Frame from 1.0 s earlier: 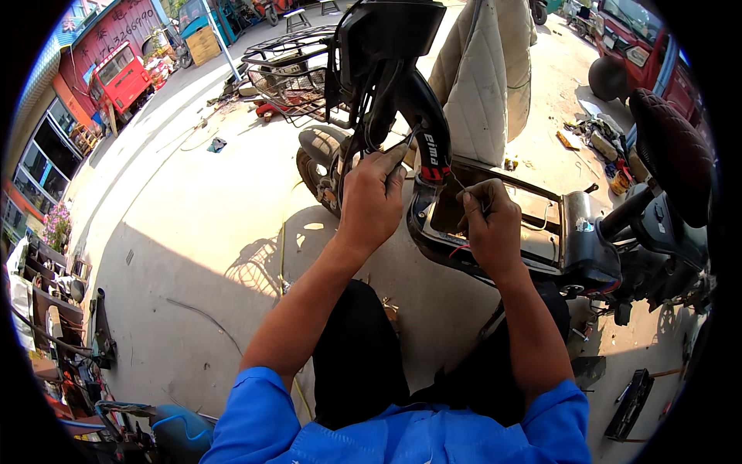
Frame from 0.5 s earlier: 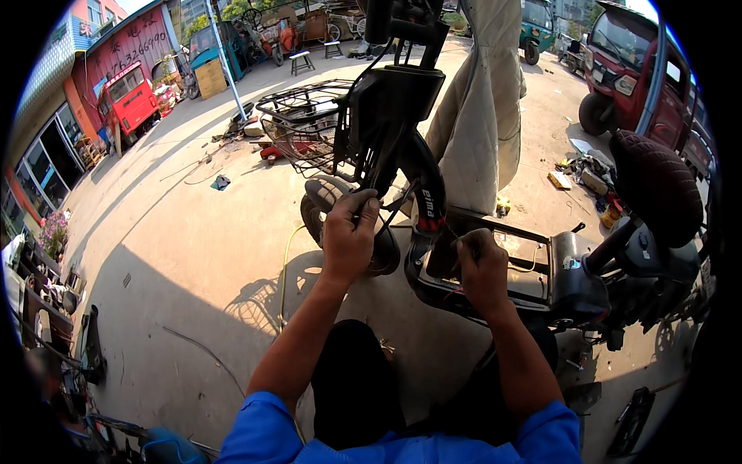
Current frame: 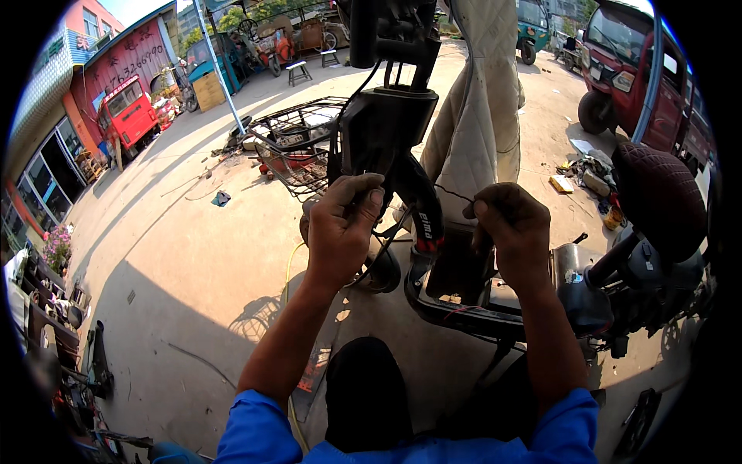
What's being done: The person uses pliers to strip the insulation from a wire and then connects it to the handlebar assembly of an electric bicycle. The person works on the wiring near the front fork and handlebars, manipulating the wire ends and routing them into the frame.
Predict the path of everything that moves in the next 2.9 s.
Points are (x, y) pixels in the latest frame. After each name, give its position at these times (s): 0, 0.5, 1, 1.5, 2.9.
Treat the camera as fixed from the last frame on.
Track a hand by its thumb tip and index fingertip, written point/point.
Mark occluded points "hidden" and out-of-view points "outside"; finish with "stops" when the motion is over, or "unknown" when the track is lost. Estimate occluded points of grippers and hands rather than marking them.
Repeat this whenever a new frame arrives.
black electrical cable: (385, 244) (386, 245) (412, 202) (406, 163) (421, 211)
thin piece of wire: (454, 195) (432, 175) (435, 152) (411, 148) hidden
left hand: (378, 196)/(380, 181) (392, 156)/(391, 162) (381, 138)/(384, 135) (385, 118)/(379, 120) (332, 132)/(331, 142)
right hand: (480, 207)/(477, 207) (468, 186)/(465, 186) (486, 166)/(467, 173) (462, 142)/(434, 155) (385, 109)/(383, 118)

